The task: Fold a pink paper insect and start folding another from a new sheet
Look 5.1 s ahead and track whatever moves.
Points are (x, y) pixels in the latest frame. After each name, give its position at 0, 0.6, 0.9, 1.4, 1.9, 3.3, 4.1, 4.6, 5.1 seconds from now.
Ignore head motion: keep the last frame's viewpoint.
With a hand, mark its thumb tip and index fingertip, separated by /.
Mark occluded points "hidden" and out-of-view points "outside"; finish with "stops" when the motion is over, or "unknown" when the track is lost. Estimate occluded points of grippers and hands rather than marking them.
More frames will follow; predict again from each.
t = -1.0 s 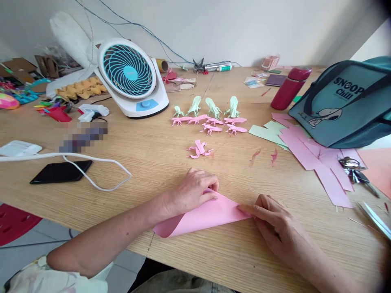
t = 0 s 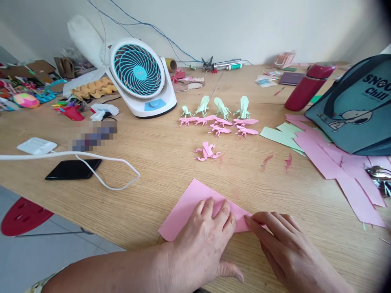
left hand: (245, 279)/(231, 213) (249, 288)/(241, 216) (244, 288)/(247, 215) outside/(245, 217) outside/(247, 216) outside/(241, 222) outside/(238, 225) outside/(242, 227) outside/(226, 233)
right hand: (263, 234)/(243, 221) (276, 250)/(252, 224) (273, 256)/(249, 228) (270, 260)/(250, 234) (265, 259)/(249, 232) (260, 258)/(243, 233) (235, 213)/(231, 218) (219, 195)/(214, 195) (216, 196)/(215, 195)

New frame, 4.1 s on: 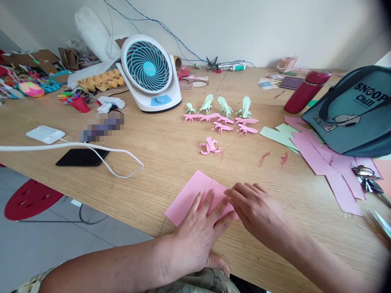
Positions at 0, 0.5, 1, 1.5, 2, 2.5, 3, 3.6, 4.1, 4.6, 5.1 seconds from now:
large pink paper sheet: (203, 199) (202, 198) (203, 198) (204, 200) (203, 203) (200, 207) (210, 233) (211, 237) (205, 221) (213, 224) (218, 217)
left hand: (235, 280)/(236, 212) (233, 277)/(239, 212) outside/(225, 218) outside/(209, 224) outside/(198, 227) (197, 287)/(197, 232) (182, 265)/(189, 264) (186, 259)/(193, 265) (169, 230)/(179, 242) (194, 228)/(194, 236) (194, 213)/(190, 222)
right hand: (234, 200)/(230, 204) (220, 185)/(215, 186) (217, 186)/(216, 185) (217, 186)/(215, 186) (219, 187)/(215, 185) (218, 218)/(208, 209) (216, 282)/(203, 264) (229, 278)/(213, 258) (285, 237)/(279, 234) (253, 242)/(241, 238) (268, 238)/(257, 236)

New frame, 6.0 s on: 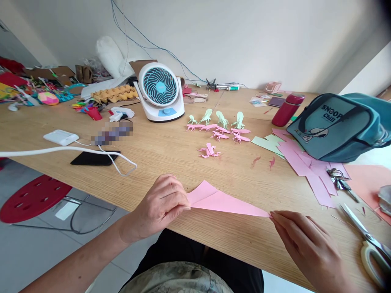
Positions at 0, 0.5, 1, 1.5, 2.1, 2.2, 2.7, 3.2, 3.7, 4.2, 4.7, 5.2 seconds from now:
large pink paper sheet: (215, 201) (219, 198) (230, 199) (238, 212) (242, 217) (243, 220) (241, 209) (244, 198) (234, 178) (253, 236) (233, 211) (230, 210)
left hand: (187, 205)/(188, 209) (186, 198)/(190, 200) (216, 212)/(218, 216) (190, 183)/(202, 182) (216, 194)/(220, 185) (219, 194)/(219, 191) (218, 191)/(220, 189) (224, 193)/(224, 195) (229, 182)/(226, 182) (231, 195)/(237, 169) (216, 196)/(221, 199) (211, 202)/(217, 202)
right hand: (277, 224)/(271, 218) (280, 237)/(275, 229) (251, 224)/(247, 207) (258, 216)/(247, 205) (257, 224)/(253, 213) (262, 228)/(253, 214) (262, 214)/(258, 207) (256, 209)/(255, 213) (254, 194)/(249, 196) (250, 196)/(241, 202) (239, 241)/(234, 204) (246, 234)/(233, 217)

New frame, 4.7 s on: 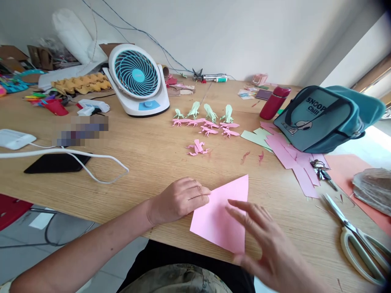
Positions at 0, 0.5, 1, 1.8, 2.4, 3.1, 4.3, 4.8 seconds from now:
large pink paper sheet: (224, 215) (221, 212) (223, 214) (228, 203) (228, 202) (230, 199) (228, 198) (232, 215)
left hand: (206, 201)/(211, 203) (201, 206)/(207, 205) (202, 249)/(211, 215) (210, 213)/(203, 218) (208, 199)/(200, 200) (212, 195)/(208, 200) (210, 214)/(218, 211) (204, 208)/(218, 209)
right hand: (231, 247)/(225, 207) (239, 236)/(225, 219) (237, 242)/(225, 223) (243, 224)/(235, 219) (236, 205)/(234, 199) (239, 221)/(229, 216) (241, 225)/(229, 213) (243, 227)/(236, 207)

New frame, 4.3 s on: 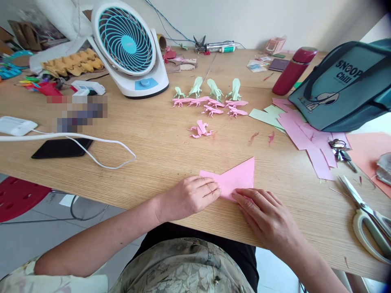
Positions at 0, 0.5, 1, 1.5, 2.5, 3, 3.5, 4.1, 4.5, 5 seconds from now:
large pink paper sheet: (233, 181) (236, 197) (233, 187) (233, 164) (233, 166) (233, 166) (233, 167) (240, 160) (243, 158) (245, 155)
left hand: (214, 196)/(222, 193) (207, 190)/(222, 191) (217, 185)/(227, 177) (218, 159)/(231, 151) (219, 163)/(227, 160) (219, 163)/(225, 161) (218, 164)/(226, 160) (215, 151)/(217, 141) (211, 144)/(209, 137) (210, 143)/(209, 137)
right hand: (246, 206)/(233, 195) (247, 209)/(242, 190) (244, 182)/(243, 171) (243, 154)/(240, 153) (248, 151)/(247, 154) (248, 149)/(247, 150) (249, 149)/(248, 152) (266, 141)/(261, 146) (273, 142)/(268, 146) (277, 143)/(272, 146)

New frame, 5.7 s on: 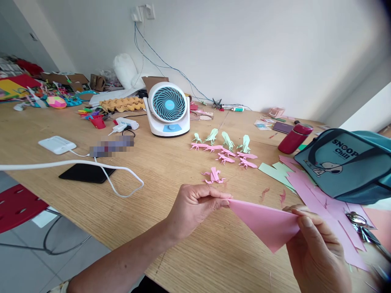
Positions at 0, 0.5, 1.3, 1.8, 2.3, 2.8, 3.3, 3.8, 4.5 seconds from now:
large pink paper sheet: (268, 222) (256, 222) (249, 242) (255, 232) (261, 236) (269, 242) (260, 225) (257, 237) (281, 257)
left hand: (232, 205)/(231, 199) (228, 189)/(224, 197) (259, 195)/(258, 203) (273, 223)/(266, 214) (281, 224)/(276, 226) (288, 230)/(285, 235) (272, 204)/(258, 210) (263, 203)/(248, 207) (269, 219)/(265, 231)
right hand: (300, 217)/(296, 216) (287, 218)/(288, 219) (258, 225)/(252, 221) (266, 231)/(263, 237) (271, 230)/(267, 233) (279, 236)/(278, 244) (281, 234)/(276, 239) (277, 233)/(273, 224) (286, 243)/(281, 251)

